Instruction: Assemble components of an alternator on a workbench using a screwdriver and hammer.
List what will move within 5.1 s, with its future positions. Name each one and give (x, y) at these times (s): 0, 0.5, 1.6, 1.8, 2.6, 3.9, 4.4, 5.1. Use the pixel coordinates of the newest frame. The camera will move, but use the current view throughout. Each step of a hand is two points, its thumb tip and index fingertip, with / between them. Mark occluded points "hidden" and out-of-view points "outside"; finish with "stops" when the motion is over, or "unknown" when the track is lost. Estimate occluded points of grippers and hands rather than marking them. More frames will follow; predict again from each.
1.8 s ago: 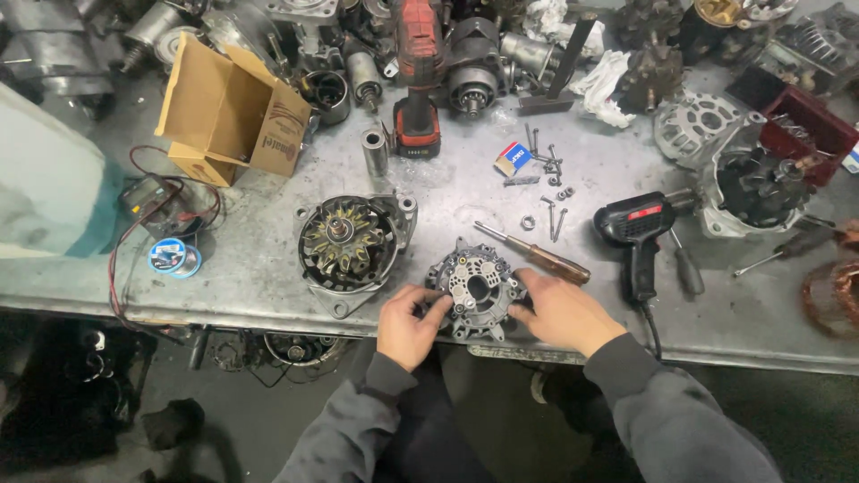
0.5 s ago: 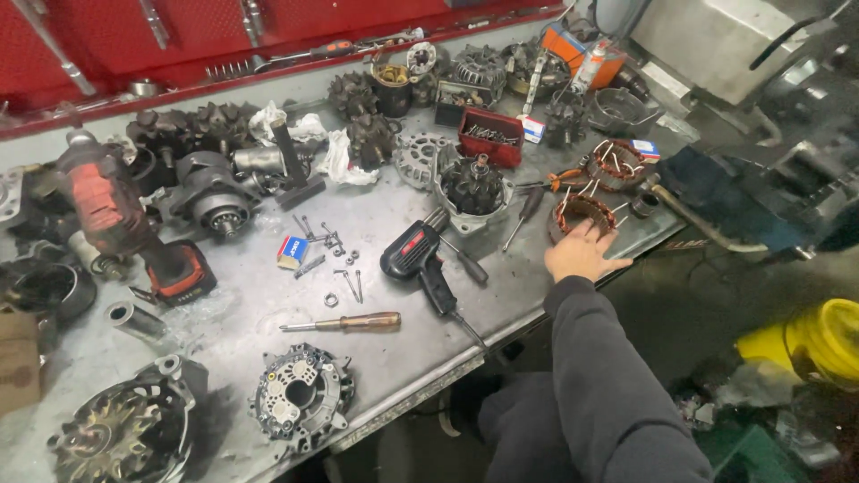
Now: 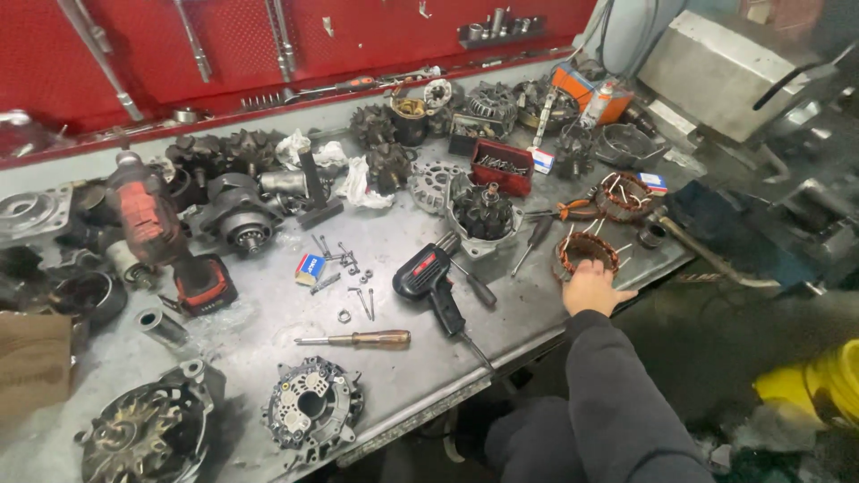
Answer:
copper-wound stator ring: (587, 259) (581, 433) outside outside outside outside outside outside
right hand: (572, 282)/(585, 268) outside/(596, 463) outside outside outside outside outside outside

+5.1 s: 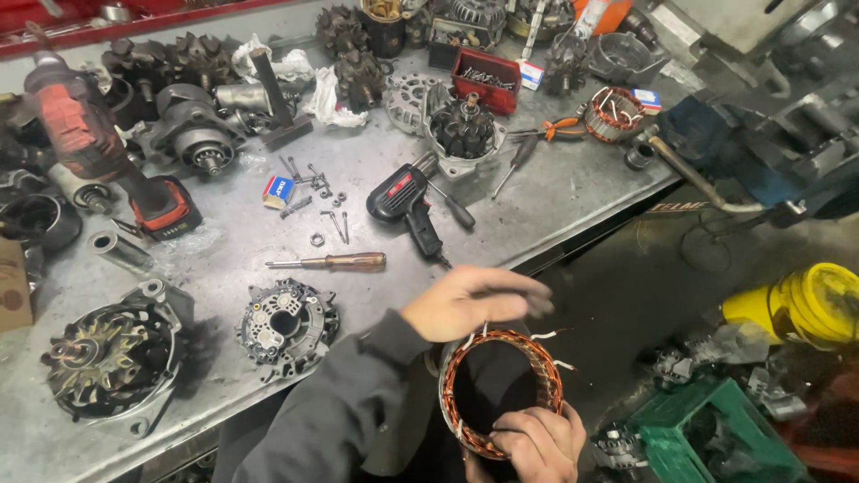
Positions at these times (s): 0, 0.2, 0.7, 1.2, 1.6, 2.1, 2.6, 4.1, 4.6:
copper-wound stator ring: (501, 393) (500, 395) (505, 395) (503, 394) (508, 390) (488, 389) (490, 390) (526, 409) (516, 420)
left hand: (517, 306)/(544, 294) (548, 331)/(574, 327) (563, 334)/(562, 347) (545, 332)/(575, 325) (442, 358)/(467, 324) (437, 418)/(443, 334) (420, 422)/(444, 334) (461, 432)/(448, 390) (437, 407)/(441, 396)
right hand: (471, 445)/(498, 442) (470, 445)/(496, 442) (474, 443)/(500, 443) (475, 444)/(499, 441) (551, 410)/(600, 389) (551, 356)/(553, 331) (566, 349)/(569, 332) unknown

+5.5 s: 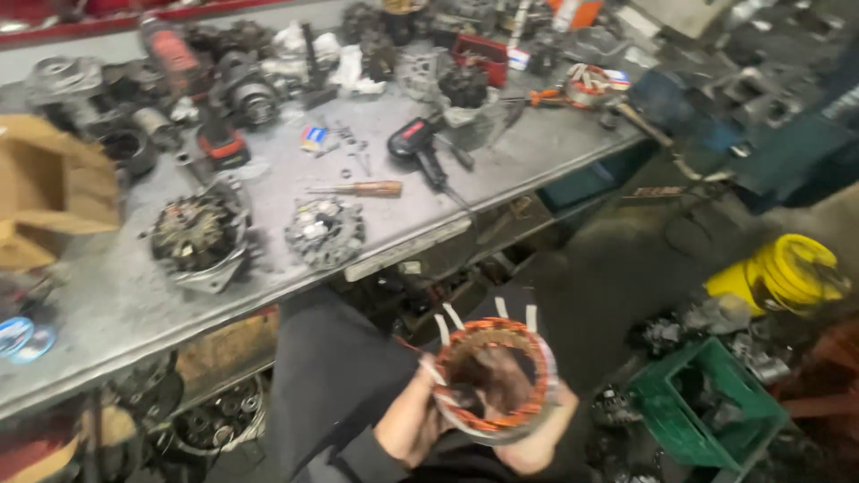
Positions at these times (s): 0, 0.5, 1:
copper-wound stator ring: (494, 380) (460, 377) (501, 367)
right hand: (560, 389)/(496, 354) (518, 356)/(469, 340) (495, 400)/(487, 402)

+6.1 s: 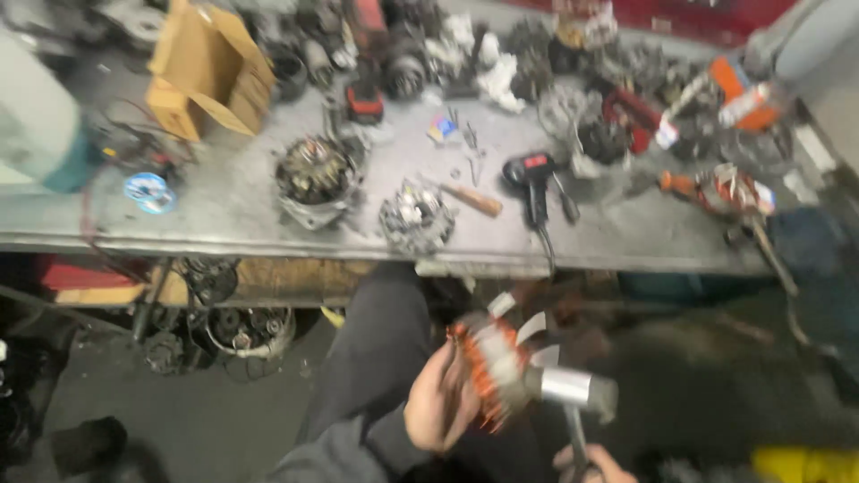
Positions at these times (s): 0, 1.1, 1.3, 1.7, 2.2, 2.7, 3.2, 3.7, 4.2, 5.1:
copper-wound stator ring: (493, 370) (394, 343) (396, 340) (397, 328) (392, 318) (376, 311) (384, 303) (363, 305) (381, 293) (379, 281)
metal-shafted mallet hammer: (576, 413) (475, 350) (460, 346) (465, 368) (466, 364) (444, 352) (456, 365) (458, 362) (469, 373) (452, 357)
left hand: (451, 346)/(499, 342) (371, 320)/(421, 300) (372, 325)/(422, 304) (353, 311)/(417, 294) (337, 296)/(407, 276) (355, 288)/(404, 276) (320, 287)/(391, 263) (321, 294)/(379, 274) (303, 284)/(377, 251) (308, 273)/(372, 241)
right hand: (579, 468)/(570, 457) (502, 380)/(510, 372) (491, 382)/(500, 364) (498, 406)/(507, 395) (485, 399)/(499, 388) (465, 383)/(475, 379) (474, 398)/(482, 383) (472, 388)/(474, 376) (481, 390)/(484, 378) (465, 378)/(467, 365)

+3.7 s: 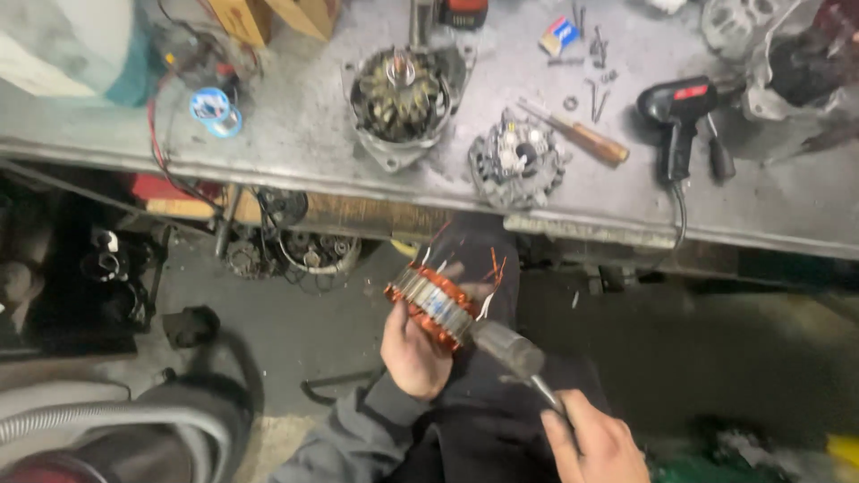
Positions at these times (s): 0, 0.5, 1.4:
copper-wound stator ring: (431, 307) (455, 302) (455, 288)
metal-shafted mallet hammer: (534, 380) (549, 397) (529, 374)
left hand: (383, 292)/(451, 269) (363, 283)/(454, 247) (370, 272)/(449, 234)

